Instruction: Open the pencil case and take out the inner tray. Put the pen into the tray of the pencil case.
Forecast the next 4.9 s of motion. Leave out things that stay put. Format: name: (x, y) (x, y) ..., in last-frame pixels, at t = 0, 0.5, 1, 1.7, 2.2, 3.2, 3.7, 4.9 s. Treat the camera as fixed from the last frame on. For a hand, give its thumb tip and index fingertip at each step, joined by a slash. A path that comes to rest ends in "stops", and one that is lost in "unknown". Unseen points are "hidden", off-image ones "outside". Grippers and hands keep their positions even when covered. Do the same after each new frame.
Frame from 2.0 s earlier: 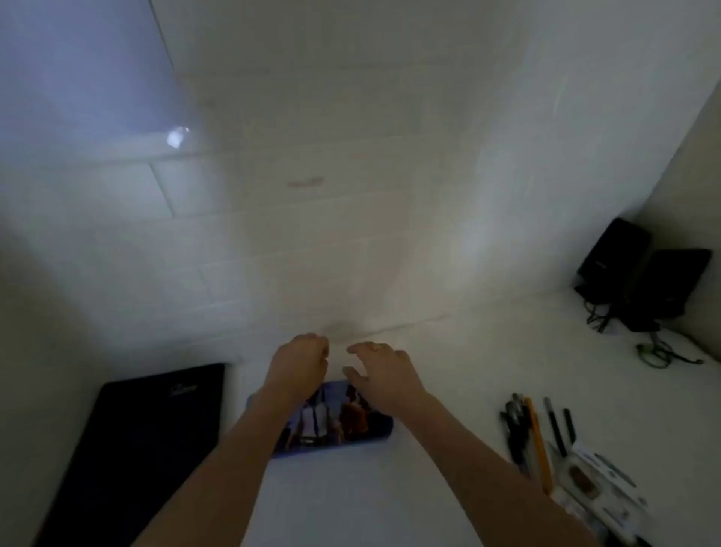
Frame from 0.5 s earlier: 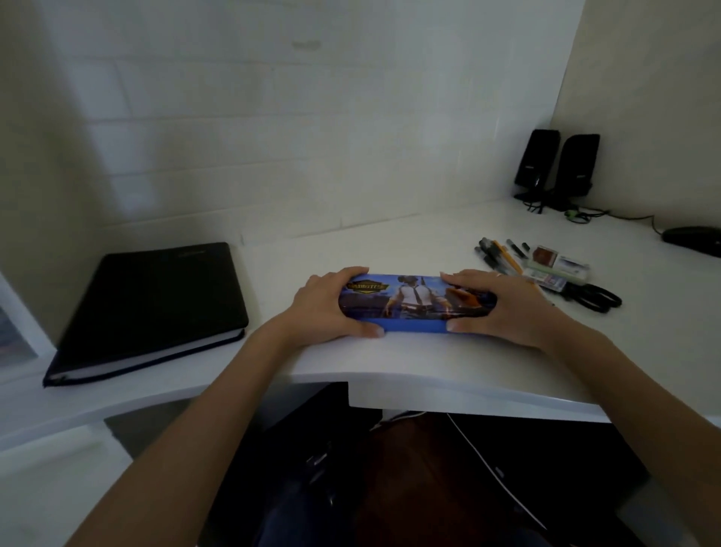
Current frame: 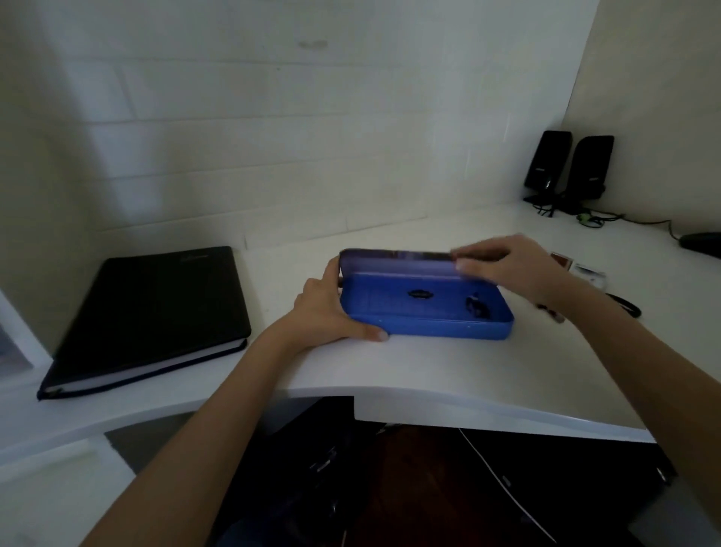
blue hinged pencil case: (424, 297) (427, 283) (397, 258) (378, 242) (385, 245) stops
blue inner tray: (424, 302) (424, 302) (406, 273) (407, 279) (425, 297) (427, 299) (428, 307) (425, 306)
clear pen with black grip: hidden hidden hidden hidden hidden (484, 270) (433, 271) (408, 286)
left hand: (393, 336)/(358, 257) (402, 315)/(384, 264) (393, 295)/(364, 234) (347, 277)/(345, 253) (354, 274)/(357, 252) (369, 282)/(376, 274) (367, 275)/(376, 273) (370, 282)/(371, 275)
right hand: (451, 264)/(446, 254) (462, 257)/(448, 253) (434, 284)/(430, 282) (434, 302)/(457, 295) (475, 244)/(480, 252) (498, 266)/(495, 267) (463, 261)/(458, 270) (497, 266)/(493, 267)

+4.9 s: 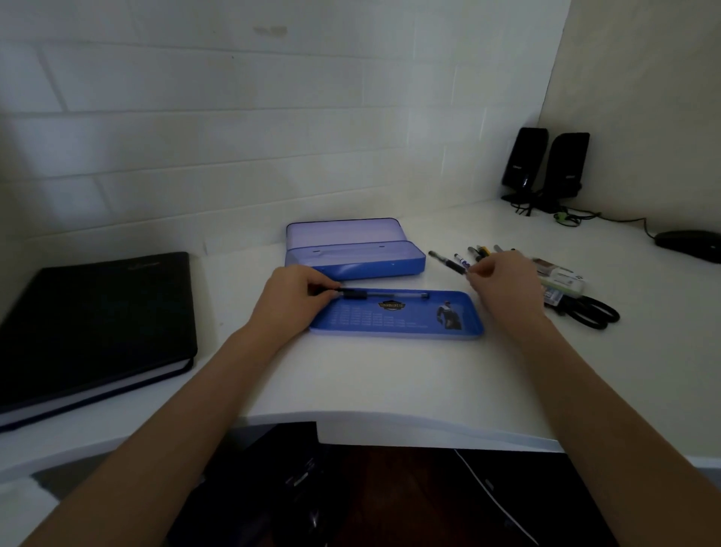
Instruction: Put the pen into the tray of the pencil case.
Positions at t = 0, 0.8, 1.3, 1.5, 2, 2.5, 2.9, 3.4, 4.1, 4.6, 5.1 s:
blue inner tray: (397, 314) (395, 322) (412, 319) (413, 319) (410, 318) (400, 319) (413, 318) (412, 318) (406, 319) (402, 320) (413, 314)
clear pen with black grip: (464, 271) (382, 305) stops
clear pen with black grip: hidden hidden (496, 269) (487, 276) (410, 272) (381, 311) stops
clear pen with black grip: hidden hidden hidden (480, 271) (480, 271) (480, 271) (480, 271) (468, 264) (387, 317) (378, 323) (386, 319)
left hand: (337, 289)/(339, 282) (356, 305)/(358, 291) (353, 303)/(355, 291) (353, 302)/(356, 291) (351, 303)/(354, 290) (354, 301)/(355, 289) (355, 299)/(358, 288) (356, 316)/(361, 287) (336, 313)/(361, 287) (356, 318)/(367, 288) (367, 335)/(371, 286)
right hand: (473, 269)/(468, 271) (390, 307)/(393, 305) (504, 273)/(506, 272) (491, 279)/(516, 277) (422, 277)/(427, 280) (393, 303)/(409, 300) (488, 267)/(498, 263) (494, 273)/(495, 274) (415, 320)/(415, 319) (410, 321)/(412, 319) (511, 272)/(518, 269)

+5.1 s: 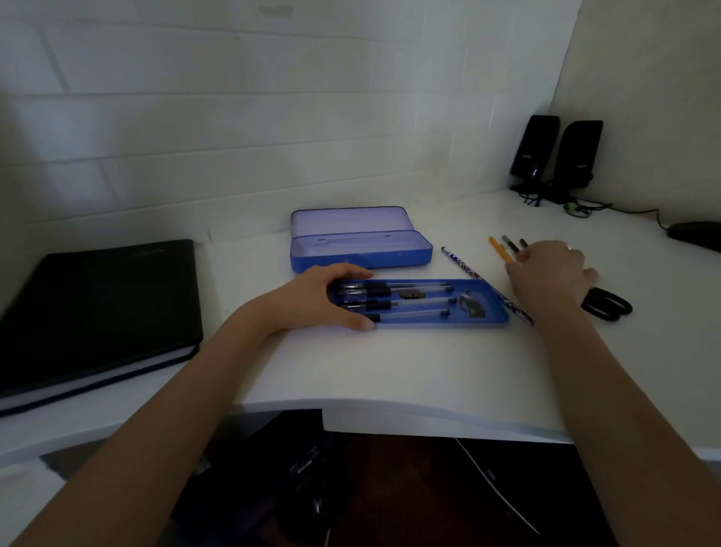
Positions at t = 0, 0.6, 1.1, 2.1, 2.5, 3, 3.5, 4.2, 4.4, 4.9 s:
blue inner tray: (420, 303) (417, 295) (417, 296) (409, 298) (407, 296) (418, 294) stops
blue patterned pencil: (487, 285) (481, 267) (426, 246) (400, 295) (396, 303) (407, 299) stops
orange pencil: (502, 253) (502, 253) (502, 253) (502, 253) (502, 253) (502, 253) (489, 258) (399, 306) (400, 308) (411, 305)
left hand: (373, 324)/(377, 274) (377, 314)/(370, 269) (357, 297)/(365, 271) (356, 303)/(371, 273) (361, 297)/(375, 274) (358, 290)/(371, 276) (373, 311)/(375, 275) (364, 301)/(370, 277) stops
right hand: (520, 262)/(527, 259) (491, 270)/(497, 275) (441, 250)/(436, 251) (414, 294)/(408, 291) (409, 300)/(403, 297) (520, 272)/(525, 267) (514, 269)/(514, 269) (426, 299)/(426, 299) (423, 307)/(429, 307) (460, 254)/(468, 259)

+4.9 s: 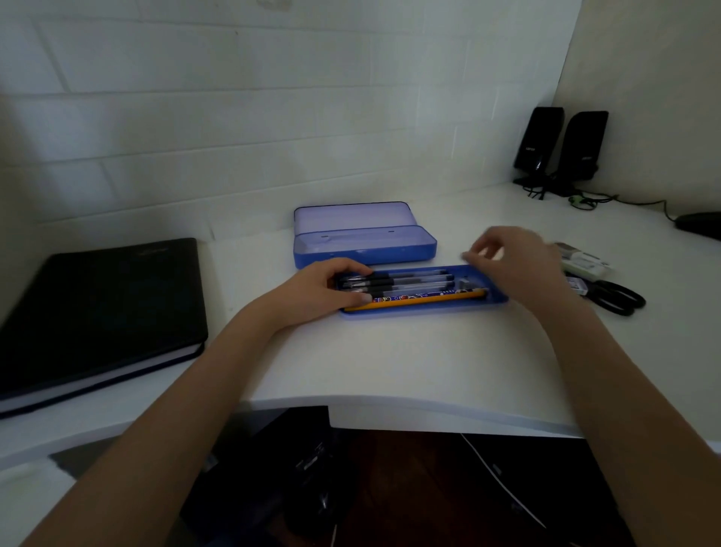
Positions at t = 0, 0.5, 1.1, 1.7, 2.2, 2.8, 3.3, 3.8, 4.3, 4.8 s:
green pencil: (521, 243) (521, 243) (521, 243) (546, 259) (468, 253) (410, 306) (421, 306) stops
black pencil with silver end: (535, 244) (535, 244) (535, 244) (535, 244) (535, 244) (535, 244) (511, 259) (476, 240) (420, 308) (420, 312)
black-handled scissors: (608, 294) (608, 294) (594, 277) (608, 286) (623, 295) stops
left hand: (369, 297)/(375, 273) (371, 297)/(375, 272) (372, 298)/(376, 272) (371, 297)/(377, 271) (372, 298)/(378, 273) (374, 305)/(377, 273) (374, 304)/(378, 271) (371, 300)/(375, 271) (354, 307)/(379, 273) (373, 304)/(382, 274)
right hand: (464, 249)/(472, 254) (533, 260)/(538, 257) (587, 264)/(582, 266) (553, 265)/(559, 274) (497, 258)/(492, 254) (434, 298)/(430, 291) (528, 268)/(529, 264) (505, 258)/(493, 250) (461, 298)/(448, 294) (454, 298)/(443, 291)

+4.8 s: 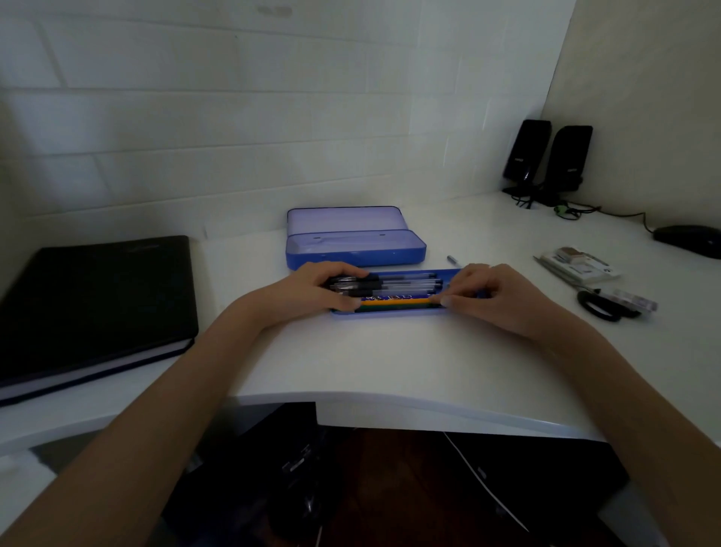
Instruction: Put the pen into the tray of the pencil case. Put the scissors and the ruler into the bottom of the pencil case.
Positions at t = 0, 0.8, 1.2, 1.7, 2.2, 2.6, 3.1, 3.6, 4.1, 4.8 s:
blue hinged pencil case: (354, 237) (354, 237) (354, 237) (354, 237) (354, 237) (353, 236) (370, 215) (389, 234) (419, 260) (446, 236)
blue inner tray: (407, 292) (411, 291) (409, 291) (403, 293) (402, 292) (412, 286) (427, 273) (432, 269) (410, 266) (376, 261)
white pencil: (455, 262) (483, 281) (468, 259) (390, 310) (399, 305) (399, 305) (399, 305) hidden hidden hidden
left hand: (362, 304)/(372, 275) (362, 308)/(372, 272) (360, 300)/(369, 272) (361, 299)/(370, 271) (340, 261)/(346, 262) (320, 269)/(327, 257) (323, 253)/(330, 247) (338, 260)/(346, 254) (385, 297)/(385, 269) (397, 298)/(399, 267)
right hand: (441, 300)/(430, 293) (490, 284)/(491, 283) (472, 262)/(465, 257) (416, 315)/(395, 302) (423, 310)/(428, 312) (430, 300)/(439, 302) (452, 281)/(458, 284) (460, 277)/(456, 276) (485, 268)/(479, 245) (515, 258)/(511, 243)

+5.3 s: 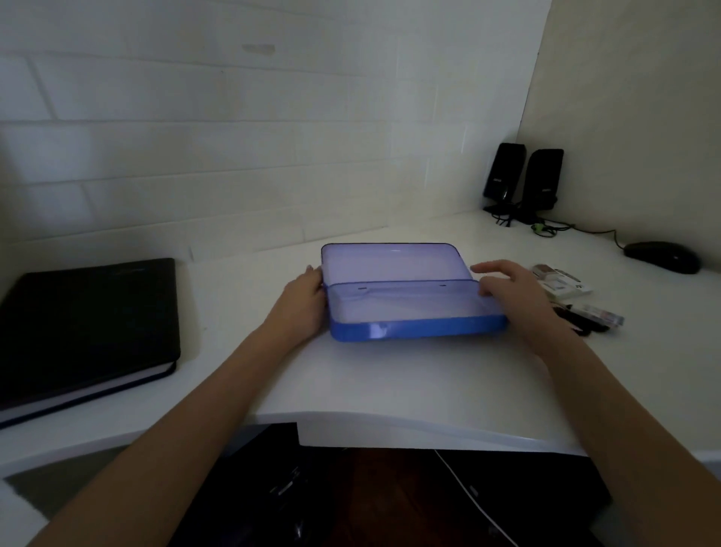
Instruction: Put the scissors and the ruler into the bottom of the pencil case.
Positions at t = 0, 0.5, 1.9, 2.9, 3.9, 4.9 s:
blue hinged pencil case: (406, 291) (405, 301) stops
black-handled scissors: (577, 320) (568, 312) (403, 324) (417, 332) stops
small labelled eraser: (599, 317) (599, 317) (599, 317) (566, 317) (477, 329) (477, 332)
small whitish sharpener: hidden hidden (541, 273) (541, 273) (541, 273) (462, 265)
left hand: (327, 282)/(329, 284) (334, 280)/(332, 280) (323, 281)/(322, 301) (320, 287)/(323, 298) (318, 286)/(317, 301) (320, 280)/(321, 291)
right hand: (483, 286)/(470, 270) (540, 282)/(542, 278) (386, 336)/(368, 330) (557, 322)/(547, 303) (459, 317)/(461, 317) (458, 270)/(454, 258)

